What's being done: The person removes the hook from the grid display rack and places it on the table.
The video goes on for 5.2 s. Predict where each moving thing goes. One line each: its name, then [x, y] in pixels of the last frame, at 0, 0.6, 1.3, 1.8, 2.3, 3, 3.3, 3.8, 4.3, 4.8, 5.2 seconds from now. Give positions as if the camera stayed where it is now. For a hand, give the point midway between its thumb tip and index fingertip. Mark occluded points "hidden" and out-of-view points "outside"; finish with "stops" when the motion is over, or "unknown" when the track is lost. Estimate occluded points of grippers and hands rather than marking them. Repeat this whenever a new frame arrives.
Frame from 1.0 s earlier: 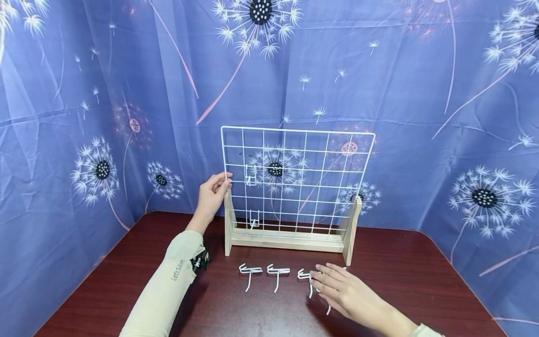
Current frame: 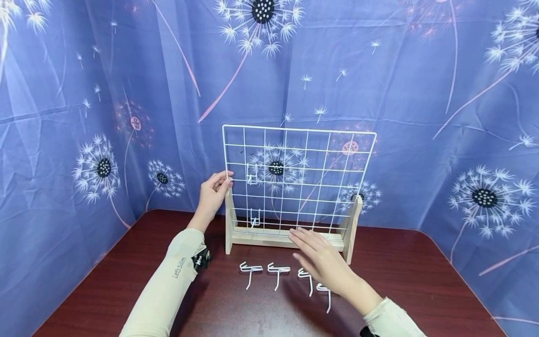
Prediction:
white metal display hook: [253, 178] [253, 178] [253, 178] [253, 178] [253, 178] [250, 177] [250, 176] [250, 173] [253, 171] [261, 174] [270, 175]
right hand: [294, 245] [281, 223] [267, 197] [256, 185] [252, 180] [249, 178] [249, 178] [250, 174] [252, 175] [260, 178] [269, 181]

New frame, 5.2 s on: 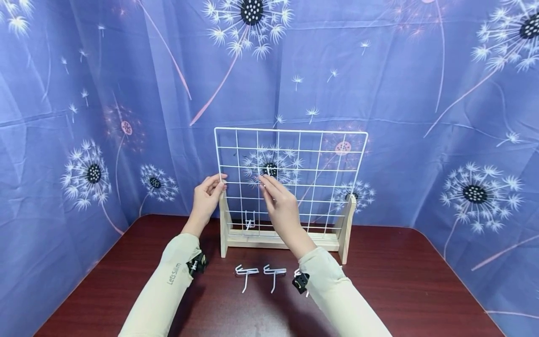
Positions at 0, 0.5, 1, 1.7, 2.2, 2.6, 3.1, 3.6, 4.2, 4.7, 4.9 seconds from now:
white metal display hook: [263, 177] [271, 183] [280, 194] [285, 216] [286, 230] [289, 242] [290, 254] [291, 268] [288, 281] stops
right hand: [262, 182] [272, 191] [282, 203] [289, 226] [290, 242] [294, 253] [297, 267] [297, 283] [296, 296] stops

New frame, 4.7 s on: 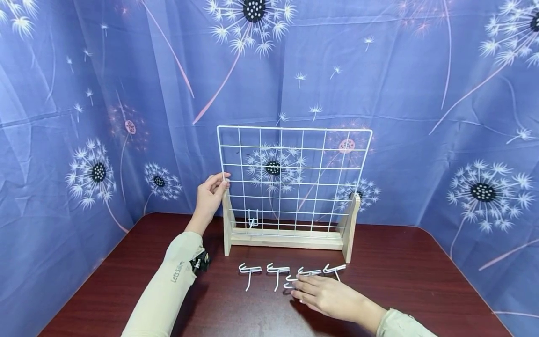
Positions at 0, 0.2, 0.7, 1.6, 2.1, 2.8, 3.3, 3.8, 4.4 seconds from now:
right hand: [299, 298] [298, 298] [296, 301] [296, 304] [291, 301] [281, 268] [273, 242] [262, 225] [253, 219]

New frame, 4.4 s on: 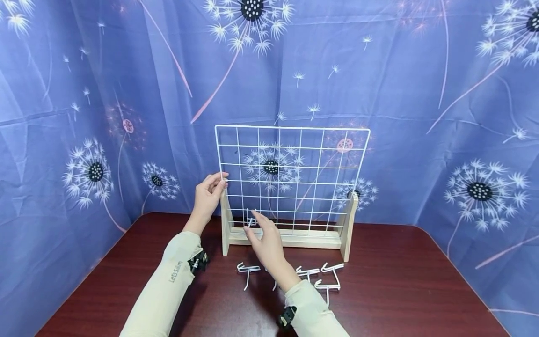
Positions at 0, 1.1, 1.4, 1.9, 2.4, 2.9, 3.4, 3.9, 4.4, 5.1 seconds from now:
white metal display hook: [251, 220] [251, 220] [251, 220] [251, 220] [251, 219] [252, 216] [251, 215] [251, 215] [257, 217] [257, 229]
right hand: [251, 219] [249, 221] [252, 221] [251, 222] [250, 221] [251, 217] [251, 217] [250, 218] [257, 220] [260, 235]

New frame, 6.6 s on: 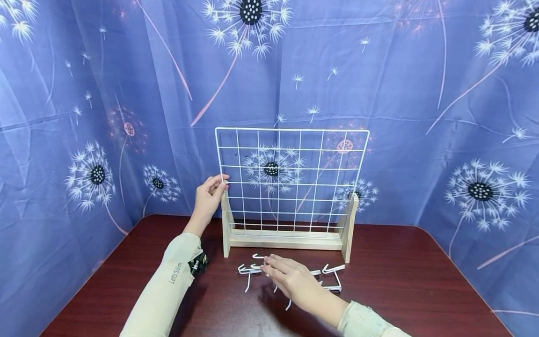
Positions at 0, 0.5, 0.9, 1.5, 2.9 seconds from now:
white metal display hook: [262, 263] [261, 275] [259, 282] [259, 284] [258, 288]
right hand: [268, 272] [266, 282] [265, 288] [265, 293] [263, 305]

